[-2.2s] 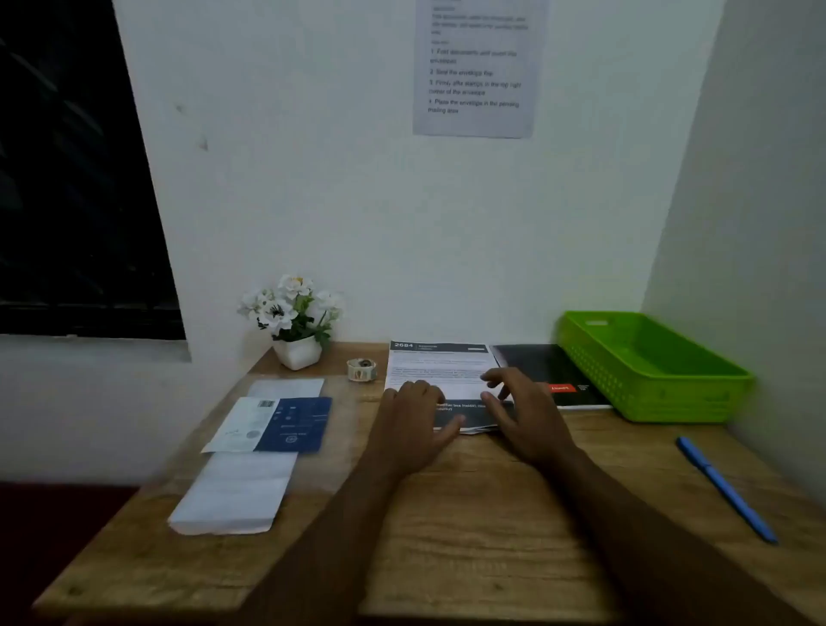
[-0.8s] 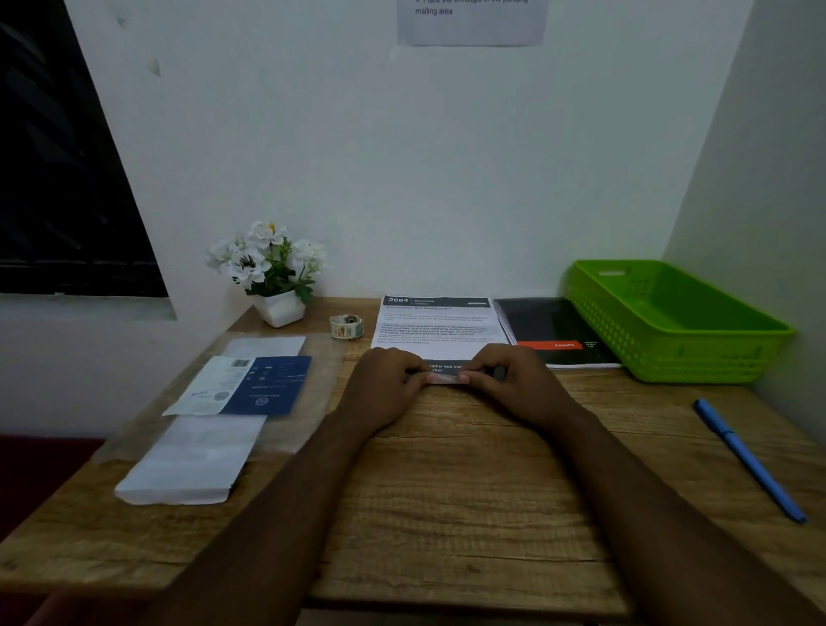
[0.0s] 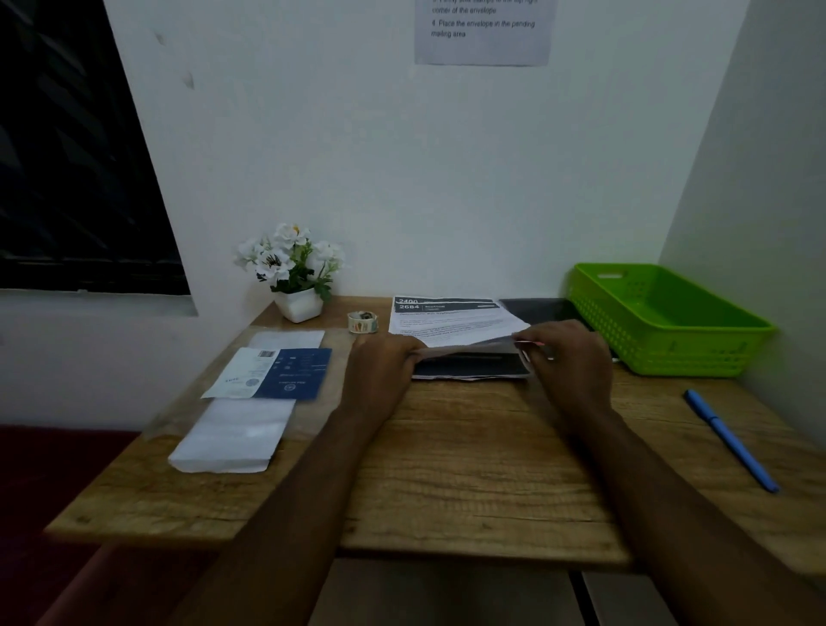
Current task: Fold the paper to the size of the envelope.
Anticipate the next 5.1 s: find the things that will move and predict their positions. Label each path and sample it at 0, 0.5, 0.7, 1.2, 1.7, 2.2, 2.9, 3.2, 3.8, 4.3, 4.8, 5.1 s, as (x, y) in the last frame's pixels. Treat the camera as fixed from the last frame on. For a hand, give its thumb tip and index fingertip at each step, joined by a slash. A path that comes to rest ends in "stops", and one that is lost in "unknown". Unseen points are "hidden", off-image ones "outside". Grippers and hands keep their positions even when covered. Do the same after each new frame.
printed paper sheet: (458, 330) (472, 402) (474, 422) (472, 415) (469, 417) (472, 414) (471, 412) (472, 415) (472, 423) (474, 435) (476, 444) (474, 446)
left hand: (420, 351)/(426, 341) (405, 478)/(425, 458) (399, 515)/(423, 486) (398, 348)/(395, 350) (414, 373)/(392, 360) (408, 378)/(396, 360) (406, 372)/(396, 363) (404, 362)/(393, 367) (399, 381)/(396, 368) (388, 375)/(401, 370) (416, 396)/(403, 378) (417, 405)/(407, 362)
right hand: (527, 348)/(517, 337) (556, 483)/(533, 456) (554, 515)/(529, 480) (534, 359)/(531, 366) (515, 370)/(529, 364) (519, 375)/(531, 354) (519, 375)/(527, 354) (522, 368)/(528, 353) (522, 372)/(527, 353) (533, 377)/(525, 382) (531, 373)/(522, 380) (518, 410)/(520, 368)

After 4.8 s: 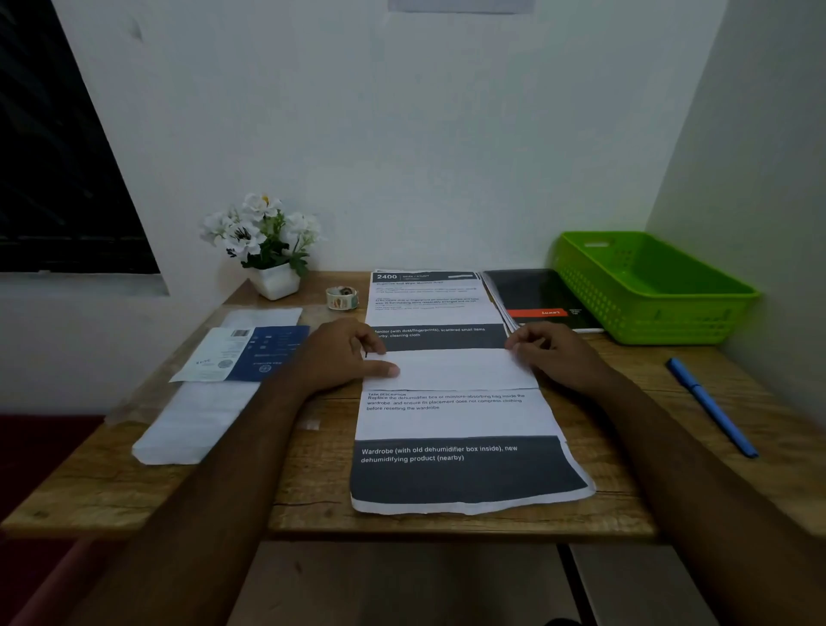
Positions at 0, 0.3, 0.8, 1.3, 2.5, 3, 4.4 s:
printed paper sheet: (460, 419) (457, 422) (457, 423) (459, 417) (455, 423) (454, 422) (453, 394)
left hand: (397, 373)/(384, 356) (397, 382)/(388, 339) (397, 390)/(392, 350) (405, 390)/(397, 348) (379, 391)/(389, 382) (365, 364)/(386, 370) (409, 411)/(400, 344)
right hand: (515, 346)/(506, 354) (502, 384)/(503, 342) (503, 385)/(504, 341) (504, 386)/(504, 346) (538, 379)/(508, 386) (515, 383)/(505, 382) (513, 408)/(508, 328)

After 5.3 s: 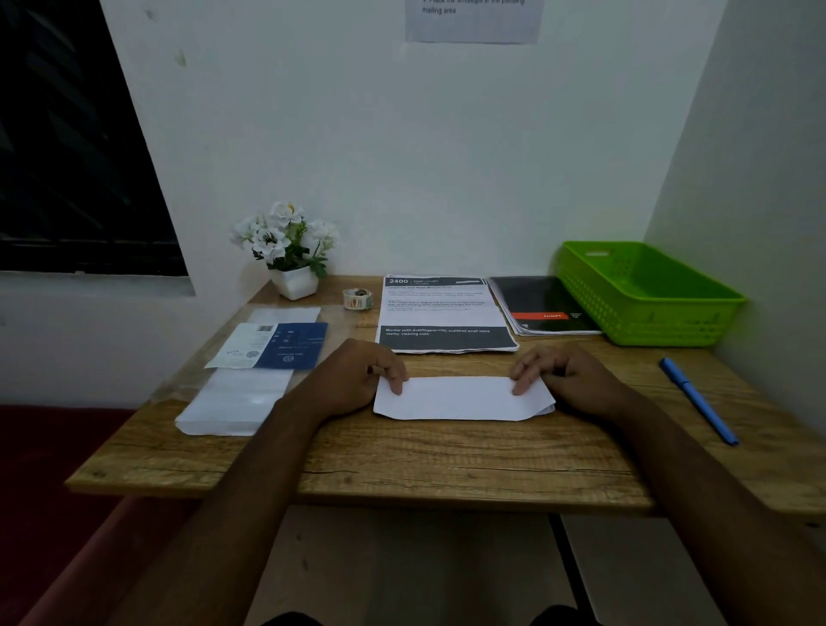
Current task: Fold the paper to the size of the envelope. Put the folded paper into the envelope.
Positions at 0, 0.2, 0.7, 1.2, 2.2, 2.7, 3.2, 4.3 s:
white envelope with yellow flap strip: (240, 391) (240, 391) (240, 391) (240, 391) (240, 391) (244, 398) (228, 394) (230, 376)
left hand: (387, 384)/(397, 392) (372, 380)/(398, 392) (441, 407)/(440, 387) (402, 400)/(404, 388) (304, 388)/(307, 372) (238, 395)/(236, 375) (218, 374)/(219, 361) (210, 381)/(223, 368)
right hand: (536, 381)/(517, 393) (547, 378)/(520, 391) (480, 389)/(461, 375) (537, 411)/(518, 386) (455, 405)/(446, 389) (270, 410)/(256, 396) (252, 409)/(242, 396) (237, 384)/(244, 366)

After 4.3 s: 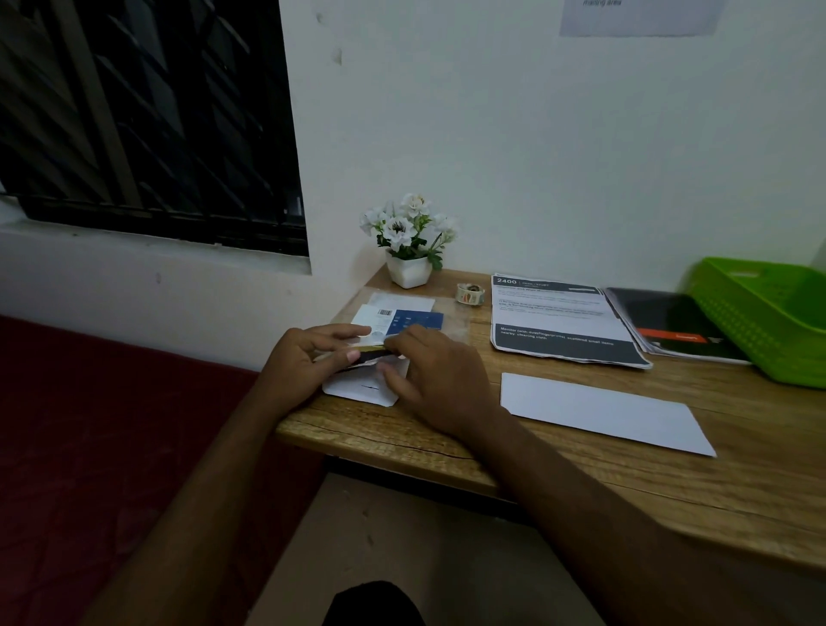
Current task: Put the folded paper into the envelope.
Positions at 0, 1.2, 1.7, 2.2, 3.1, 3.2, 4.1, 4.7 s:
white envelope with yellow flap strip: (372, 352) (523, 326) (564, 326) (534, 351) (534, 355) (533, 352) (542, 351) (536, 334)
left hand: (353, 354)/(364, 344) (406, 334)/(406, 330) (523, 271)/(505, 287) (509, 303)/(485, 319) (615, 390)/(595, 309) (613, 389)/(594, 307) (614, 394)/(602, 307) (595, 369)/(577, 296)
right hand: (381, 360)/(385, 345) (630, 338)/(612, 320) (698, 317)/(687, 299) (650, 348)/(625, 331) (642, 346)/(620, 331) (643, 348)/(622, 336) (621, 363)/(621, 336) (647, 342)/(638, 335)

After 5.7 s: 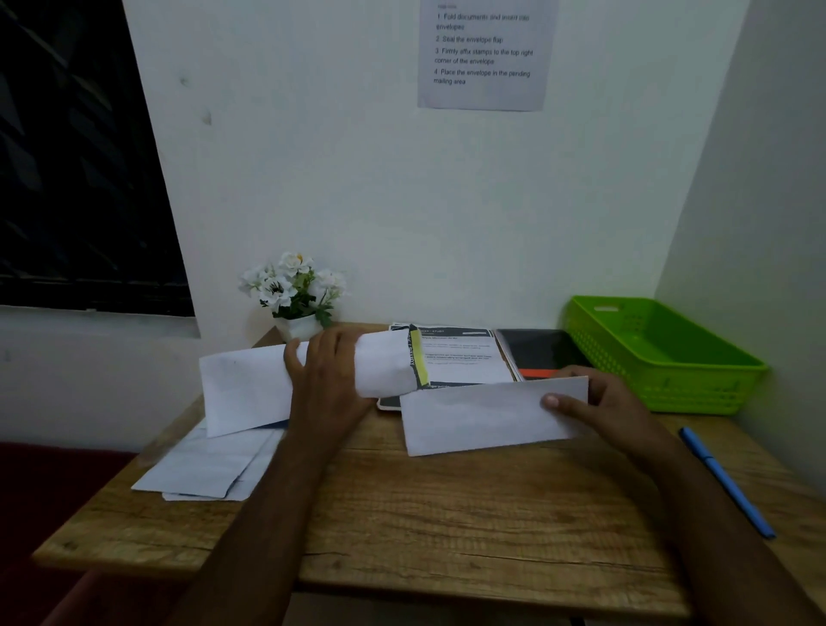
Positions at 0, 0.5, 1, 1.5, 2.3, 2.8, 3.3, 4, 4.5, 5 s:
printed paper sheet: (493, 416) (513, 358) (507, 370) (505, 379) (486, 383) (488, 388) (495, 395) hidden hidden hidden
white envelope with yellow flap strip: (314, 377) (320, 379) (320, 380) (342, 383) (345, 385) (349, 387) (368, 393) (395, 405) stops
left hand: (382, 386)/(356, 338) (394, 392)/(369, 339) (396, 388)/(373, 335) (414, 409)/(394, 343) (420, 410)/(396, 342) (421, 415)/(401, 345) (441, 429)/(421, 355) (473, 447)/(453, 361) stops
right hand: (548, 394)/(548, 388) (565, 359)/(566, 357) (556, 367)/(566, 357) (553, 367)/(551, 361) (541, 375)/(545, 395) (535, 384)/(527, 384) (515, 393)/(515, 395) (497, 410)/(498, 407) (502, 389)/(482, 399) (498, 396)/(479, 397)

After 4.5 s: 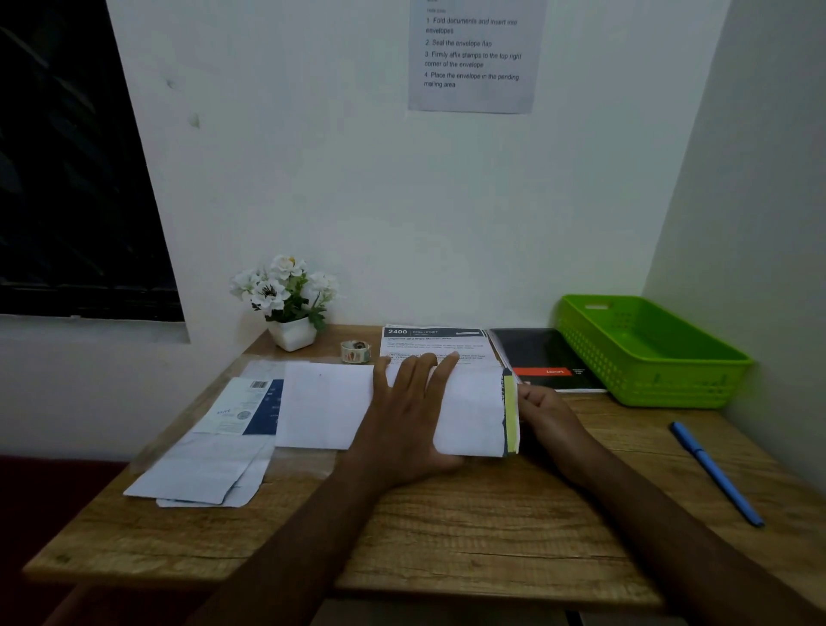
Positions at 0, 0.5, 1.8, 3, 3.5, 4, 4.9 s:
white envelope with yellow flap strip: (392, 410) (388, 408) (455, 325) (491, 385) (479, 384) (477, 404) (475, 454)
left hand: (471, 454)/(452, 358) (470, 452)/(452, 357) (476, 419)/(475, 368) (431, 378)/(432, 336) (389, 365)/(392, 330) (382, 373)/(390, 350) (382, 413)/(390, 412)
right hand: (498, 389)/(478, 398) (495, 395)/(476, 396) (528, 373)/(523, 356) (520, 379)/(513, 363) (571, 371)/(588, 358) (571, 375)/(575, 367) (557, 432)/(556, 415)

